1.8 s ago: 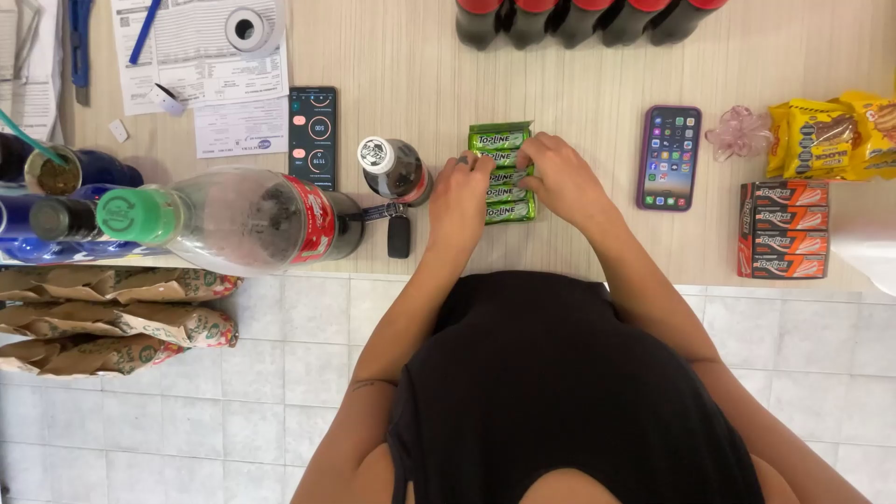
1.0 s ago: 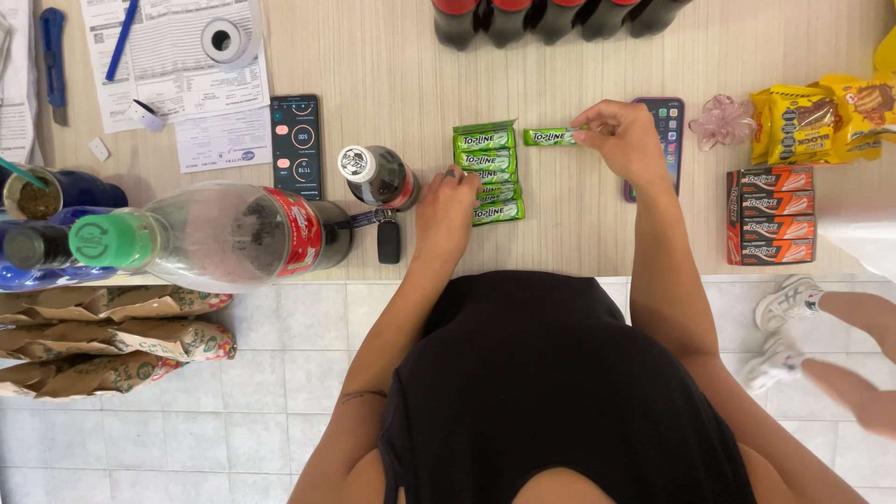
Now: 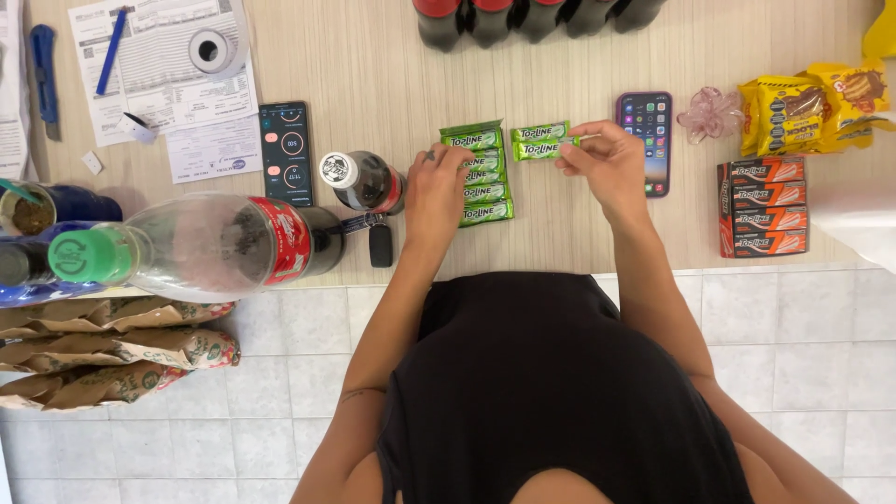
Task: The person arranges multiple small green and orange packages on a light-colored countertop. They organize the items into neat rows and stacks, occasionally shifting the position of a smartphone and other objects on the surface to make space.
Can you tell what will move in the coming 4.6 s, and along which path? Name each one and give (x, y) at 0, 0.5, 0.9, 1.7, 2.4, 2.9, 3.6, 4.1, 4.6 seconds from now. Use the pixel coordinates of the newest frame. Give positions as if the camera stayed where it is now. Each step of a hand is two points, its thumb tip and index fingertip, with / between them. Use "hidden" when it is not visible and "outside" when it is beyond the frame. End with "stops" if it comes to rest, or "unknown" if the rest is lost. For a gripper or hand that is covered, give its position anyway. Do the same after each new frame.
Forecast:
green Topline gum pack: hidden hidden (473, 143) (544, 170) stops
green Topline gum pack: hidden hidden hidden hidden (489, 155) (546, 188) stops
green Topline gum pack: hidden hidden hidden hidden hidden hidden (480, 191) (550, 202) (550, 201)
left hand: (463, 169)/(468, 161) (468, 169)/(469, 160) (464, 168)/(468, 160) (472, 149)/(469, 142) (488, 162)/(490, 155) (491, 187)/(491, 169) (482, 214)/(479, 210) (471, 206)/(470, 197) (465, 206)/(473, 205)
right hand: (562, 148)/(568, 133) (560, 151)/(573, 140) (562, 156)/(569, 149) (563, 170)/(561, 160) (561, 161)/(560, 159) (563, 183)/(563, 173) (566, 174)/(569, 174) (563, 193)/(565, 187) (540, 199)/(542, 197)

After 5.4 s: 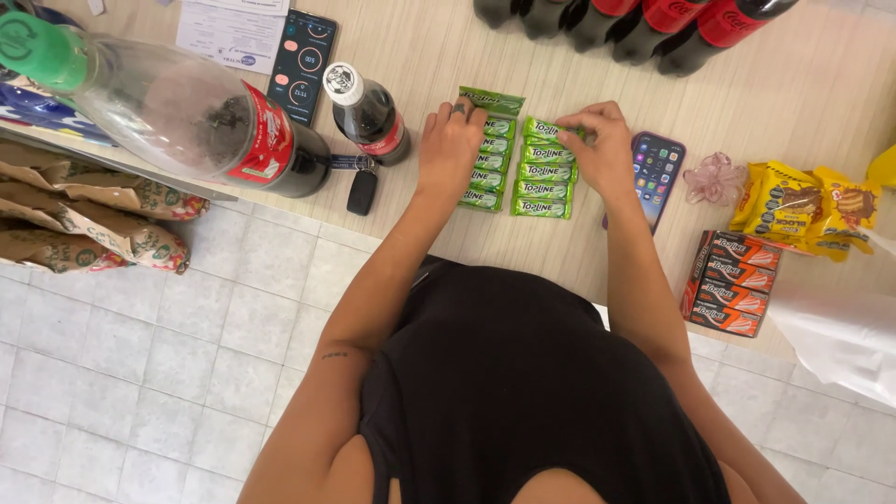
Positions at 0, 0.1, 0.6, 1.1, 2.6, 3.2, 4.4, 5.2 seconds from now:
green Topline gum pack: hidden hidden hidden (520, 162) (549, 153) stops
green Topline gum pack: hidden hidden hidden hidden (477, 146) (540, 169) hidden (545, 170)
left hand: (473, 133)/(475, 124) (471, 129)/(474, 121) (473, 124)/(478, 122) (515, 175)/(507, 156) (487, 150)/(474, 134) (533, 166)/(528, 154) (522, 178)/(519, 166) (497, 197)/(499, 185)
right hand: (560, 133)/(558, 120) (561, 135)/(557, 121) (563, 137)/(562, 121) (519, 172)/(521, 155) (572, 157)/(589, 139) (551, 165)/(559, 142) (532, 179)/(535, 163) (522, 208)/(535, 182)

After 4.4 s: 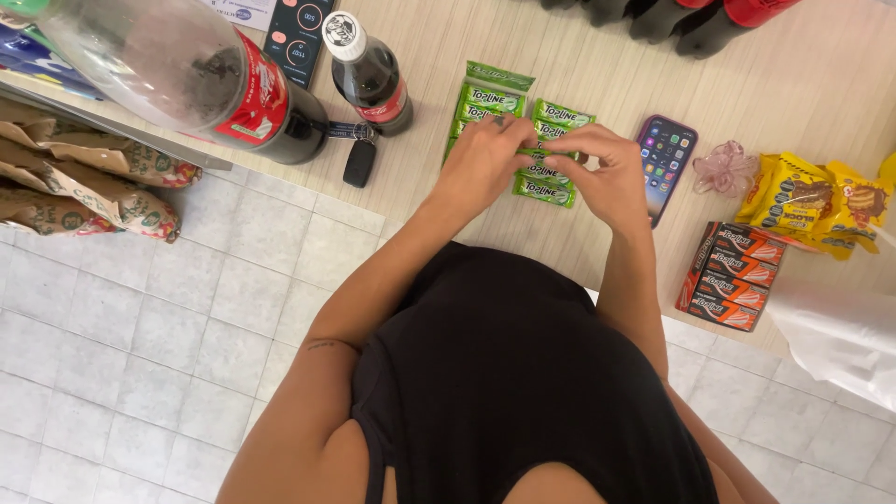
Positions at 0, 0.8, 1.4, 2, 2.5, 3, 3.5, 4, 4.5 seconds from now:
green Topline gum pack: (540, 153) (545, 164) (548, 172) stops
green Topline gum pack: hidden (535, 174) (544, 194) stops
green Topline gum pack: hidden hidden hidden (482, 140) (561, 110) stops
green Topline gum pack: hidden hidden hidden hidden hidden (482, 124) (536, 139) (556, 133) (556, 135)
left hand: (529, 160)/(527, 147) (501, 179)/(504, 166) (459, 171)/(462, 168) (473, 146)/(485, 152) (458, 151)/(473, 126) (448, 140)/(466, 136) (510, 118)/(528, 128) (454, 126)/(474, 125) (472, 120)/(475, 115)
right hand: (540, 161)/(544, 144) (528, 191)/(543, 164) (556, 191)/(563, 185) (539, 188)/(552, 167) (580, 106)/(580, 102) (580, 105)/(581, 101) (544, 143)/(539, 138) (572, 132)/(571, 134) (567, 129)/(573, 122)

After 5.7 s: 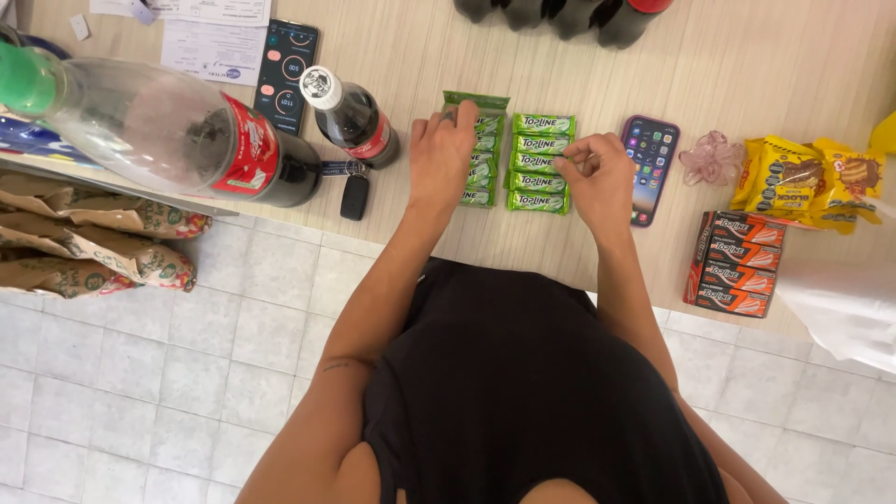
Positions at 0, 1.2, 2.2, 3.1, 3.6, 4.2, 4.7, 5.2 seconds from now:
green Topline gum pack: hidden (475, 123) (475, 123) (477, 118) (517, 140) (541, 128) stops
green Topline gum pack: hidden (472, 141) (472, 141) hidden hidden (469, 151) (539, 139) (537, 145)
left hand: (465, 131)/(464, 131) (537, 219)/(534, 198) (513, 196)/(525, 194) (460, 133)/(475, 119) (498, 147)/(504, 133) (437, 153)/(458, 155) (486, 146)/(492, 128) (443, 169)/(458, 168)
right hand: (559, 162)/(566, 153) (553, 209)/(555, 194) (562, 203)/(563, 201) (568, 192)/(574, 201) (526, 144)/(523, 131) (563, 125)/(559, 118) (561, 133)/(560, 130) (560, 139)/(567, 136)

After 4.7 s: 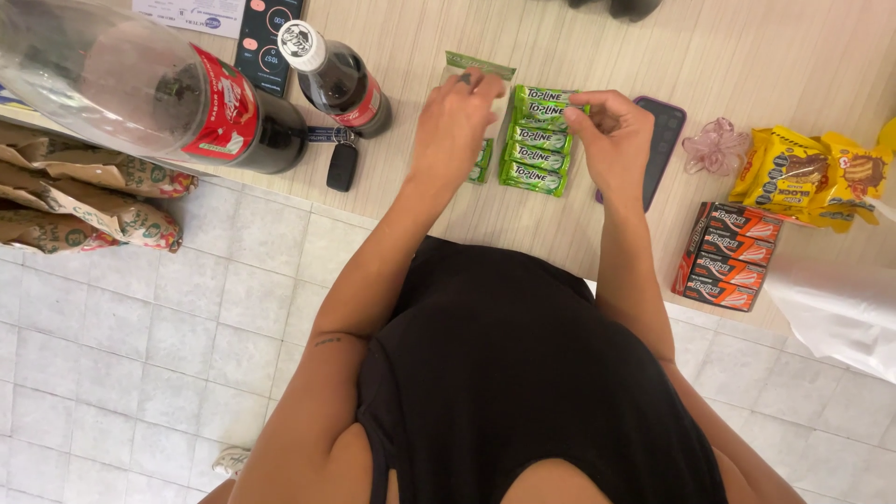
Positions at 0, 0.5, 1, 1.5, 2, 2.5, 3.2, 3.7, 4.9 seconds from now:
green Topline gum pack: hidden (465, 147) (501, 130) (547, 135) (546, 134) (546, 134) (546, 134) (541, 140) (459, 158)
green Topline gum pack: (462, 171) (462, 171) (462, 171) (462, 171) (462, 171) (475, 153) (478, 165) (467, 178) (459, 177)
left hand: (488, 118)/(495, 97) (440, 140)/(456, 139) (514, 147)/(499, 126) (534, 160)/(537, 151) (502, 119)/(502, 109) (442, 152)/(451, 148) (464, 192)/(456, 154) (457, 184)/(451, 181) (440, 180)/(447, 182)
right hand: (568, 107)/(568, 104) (567, 114)/(574, 111) (519, 140)/(532, 104) (565, 131)/(578, 120) (592, 123)/(598, 130) (597, 143)/(600, 146) (501, 162)/(499, 153) (548, 158)/(551, 140) (461, 156)/(458, 156)

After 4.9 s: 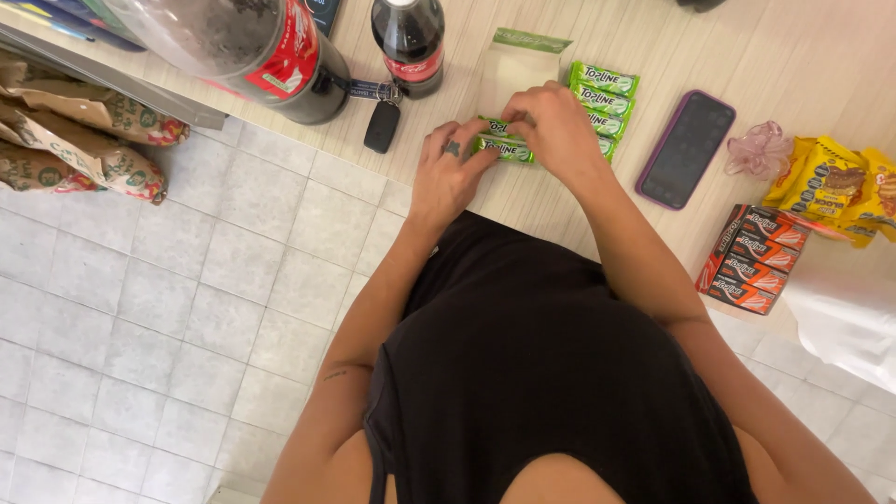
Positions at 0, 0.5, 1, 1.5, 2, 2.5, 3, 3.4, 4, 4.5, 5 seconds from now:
green Topline gum pack: (603, 78) (603, 78) (603, 78) (603, 78) (603, 78) (610, 36) outside (513, 83) stops
green Topline gum pack: hidden (587, 118) (590, 119) (550, 96) (507, 110) (513, 102) stops
green Topline gum pack: hidden hidden hidden hidden (604, 75) (604, 75) (604, 75) (604, 75) (602, 77) (571, 55) (524, 27)
left hand: (486, 150)/(493, 152) (474, 145)/(505, 128) (491, 145)/(508, 137) (494, 151)/(506, 139) (499, 150)/(508, 139) (502, 150)/(507, 135) (525, 158)/(522, 112) (525, 158)/(524, 113) (525, 166)/(529, 110) (534, 169)/(517, 106) (552, 164)/(525, 94)
right hand: (509, 127)/(507, 126) (585, 120)/(587, 106) (590, 131)/(595, 120) (547, 100)/(556, 97) (516, 104)/(506, 98) (621, 43)/(615, 15) (624, 12)/(621, 7) (533, 79)/(512, 80) (601, 97)/(608, 68) (574, 68)/(581, 57) (525, 62)/(526, 71)

